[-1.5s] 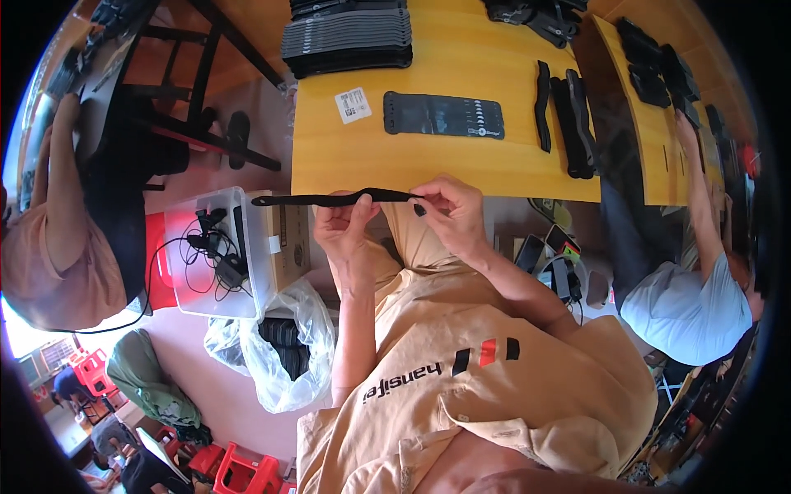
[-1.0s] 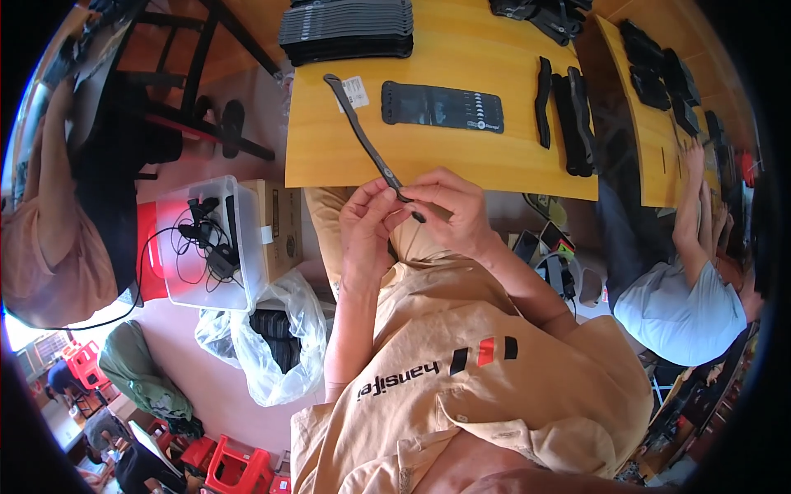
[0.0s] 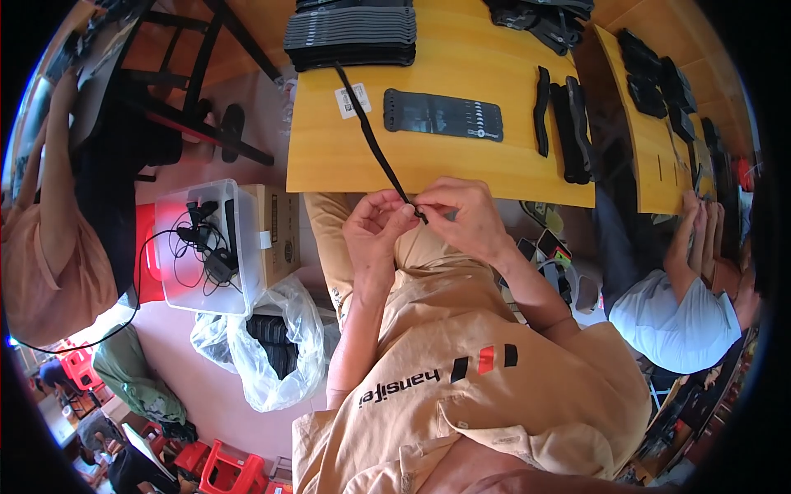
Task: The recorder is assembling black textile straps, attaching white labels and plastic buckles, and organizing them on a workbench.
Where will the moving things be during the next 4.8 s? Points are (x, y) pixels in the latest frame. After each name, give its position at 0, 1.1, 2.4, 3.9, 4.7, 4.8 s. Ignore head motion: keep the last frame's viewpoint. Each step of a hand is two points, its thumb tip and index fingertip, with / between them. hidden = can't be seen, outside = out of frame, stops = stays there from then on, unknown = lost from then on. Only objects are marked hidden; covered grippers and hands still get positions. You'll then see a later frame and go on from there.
black strap with white logo: (374, 144) (353, 155) (345, 175) (347, 162) (352, 155) (352, 155)
left hand: (407, 207)/(397, 193) (391, 208)/(384, 197) (382, 204)/(387, 206) (381, 191)/(387, 200) (382, 195)/(386, 203) (382, 197)/(384, 206)
right hand: (426, 208)/(418, 200) (406, 214)/(406, 209) (396, 205)/(394, 201) (396, 195)/(394, 189) (400, 199)/(395, 196) (400, 202)/(397, 198)

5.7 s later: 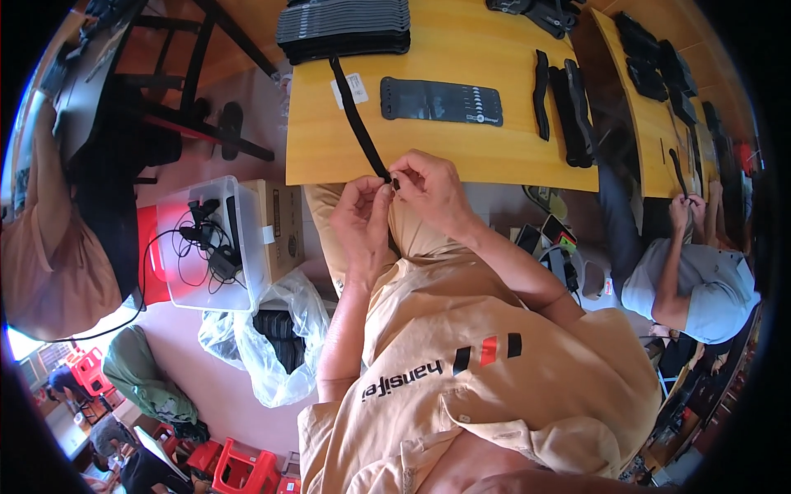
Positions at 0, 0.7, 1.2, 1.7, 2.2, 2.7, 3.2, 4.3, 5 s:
black strap with white logo: (361, 132) (331, 138) (327, 141) (334, 140) (347, 149) (353, 145) (356, 148) (372, 166) (366, 185)
left hand: (385, 187)/(382, 182) (377, 187)/(383, 183) (376, 184)/(383, 182) (375, 185)/(378, 191) (374, 189)/(371, 196) (379, 180)/(375, 193) (367, 179)/(370, 196) (376, 197)/(371, 219) (360, 197)/(373, 224)
right hand: (398, 174)/(396, 170) (394, 183)/(393, 180) (394, 186)/(390, 181) (388, 195)/(390, 189) (390, 181)/(391, 179) (386, 176)/(384, 182) (384, 185)/(386, 189) (396, 195)/(392, 206) (383, 212)/(388, 225)

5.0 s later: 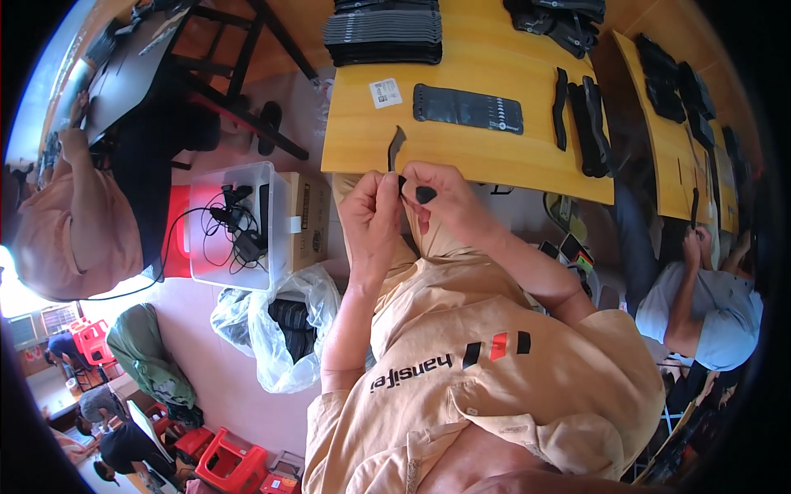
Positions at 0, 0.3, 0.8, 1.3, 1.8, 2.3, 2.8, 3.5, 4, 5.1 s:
black strap with white logo: (394, 164) (403, 182) (463, 180) (504, 209) (480, 199) (472, 192) (488, 183) (466, 134) stops
black strap with white logo: hidden hidden (343, 236) (206, 232) (338, 146) (362, 124) stops
left hand: (388, 174)/(398, 200) (400, 186)/(411, 211) (275, 241)/(267, 265) (195, 222)/(209, 233) (331, 156)/(345, 151) (383, 168)/(413, 189) (502, 176)/(502, 169) (420, 124)/(415, 126) (417, 122)/(410, 125) (418, 117)/(409, 123)
right hand: (408, 189)/(411, 202) (415, 195)/(417, 211) (517, 161)/(513, 171) (524, 184)/(526, 199) (501, 199)/(511, 204) (497, 194)/(502, 197) (515, 188)/(509, 175) (518, 144)/(518, 140) (517, 142)/(517, 134) (523, 142)/(525, 133)

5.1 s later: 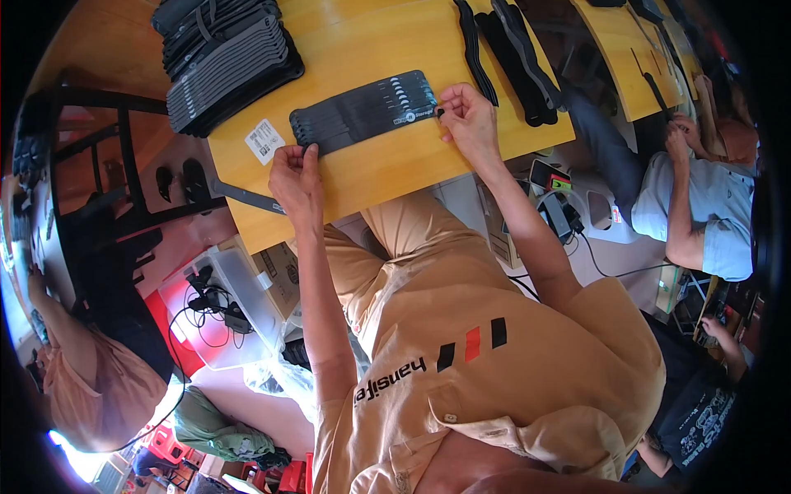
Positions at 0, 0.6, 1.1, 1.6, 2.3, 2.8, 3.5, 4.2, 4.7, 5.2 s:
black strap with white logo: (255, 200) (255, 200) (255, 200) (255, 200) (262, 195) (320, 237) (376, 152) (369, 139) stops
left hand: (312, 146)/(306, 155) (312, 147)/(305, 155) (311, 145)/(300, 153) (359, 123)/(324, 95) (206, 184)/(197, 187) (293, 217)/(288, 209) (312, 163)/(312, 159) (310, 150)/(305, 152) stops
right hand: (443, 112)/(441, 100) (442, 111)/(441, 100) (441, 107)/(440, 99) (404, 98)/(404, 71) (401, 91)/(399, 66) (323, 235)/(305, 194) (443, 139)/(438, 135) (434, 114)/(436, 109) stops

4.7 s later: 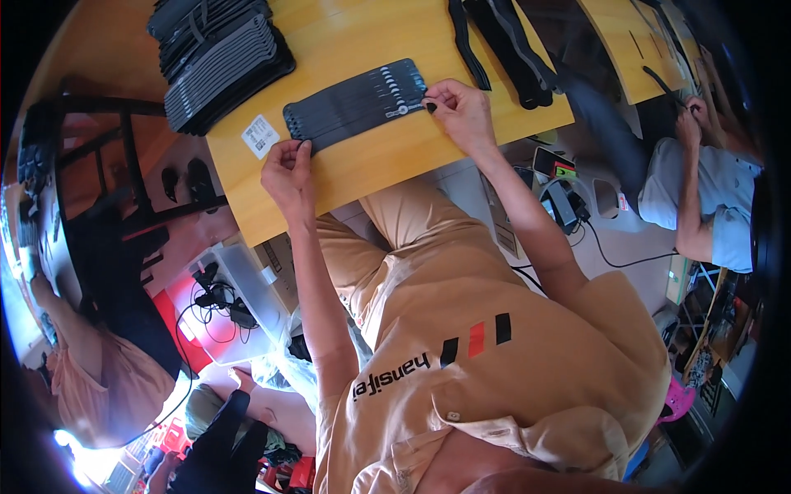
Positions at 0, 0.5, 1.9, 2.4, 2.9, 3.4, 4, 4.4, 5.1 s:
sheet of joined black straps: (355, 104) (355, 104) (355, 104) (355, 104) (355, 104) (355, 103) (357, 101) (370, 111) (292, 192)
left hand: (306, 144)/(301, 147) (305, 138)/(300, 145) (282, 126)/(272, 125) (369, 104)/(337, 76) (344, 112)/(306, 90) (285, 103)/(279, 125) (296, 94)/(294, 115) (354, 84)/(346, 103) (211, 238)/(233, 251)
right hand: (425, 101)/(428, 95) (427, 100)/(430, 96) (447, 87)/(444, 79) (370, 102)/(366, 66) (386, 95)/(388, 58) (432, 67)/(428, 51) (441, 60)/(431, 55) (451, 62)/(442, 55) (418, 61)/(389, 80)

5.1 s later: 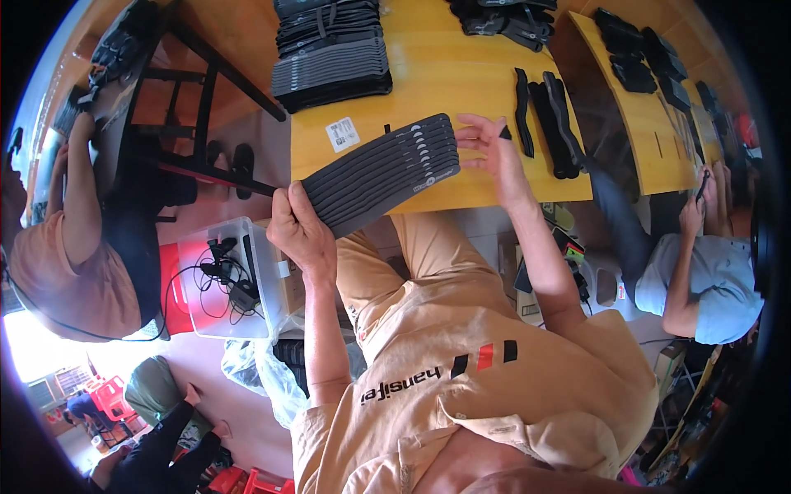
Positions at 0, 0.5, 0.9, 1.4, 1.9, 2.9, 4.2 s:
sheet of joined black straps: (374, 177) (393, 198) (403, 195) (361, 199) (360, 130) (330, 67) (333, 66)
wavy black strap: (522, 112) (522, 112) (522, 112) (522, 112) (522, 112) (522, 112) (482, 98)
left hand: (292, 182)/(301, 205) (317, 191)/(340, 195) (306, 198)/(331, 215) (332, 191)/(334, 176) (294, 150)/(292, 140) (279, 83)/(269, 86) (399, 213)/(397, 197)
right hand: (493, 117)/(466, 126) (452, 129)/(440, 155) (482, 133)/(471, 147) (427, 272)/(422, 211) (423, 131)/(451, 139) (374, 55)/(386, 38) (506, 151)/(502, 118)

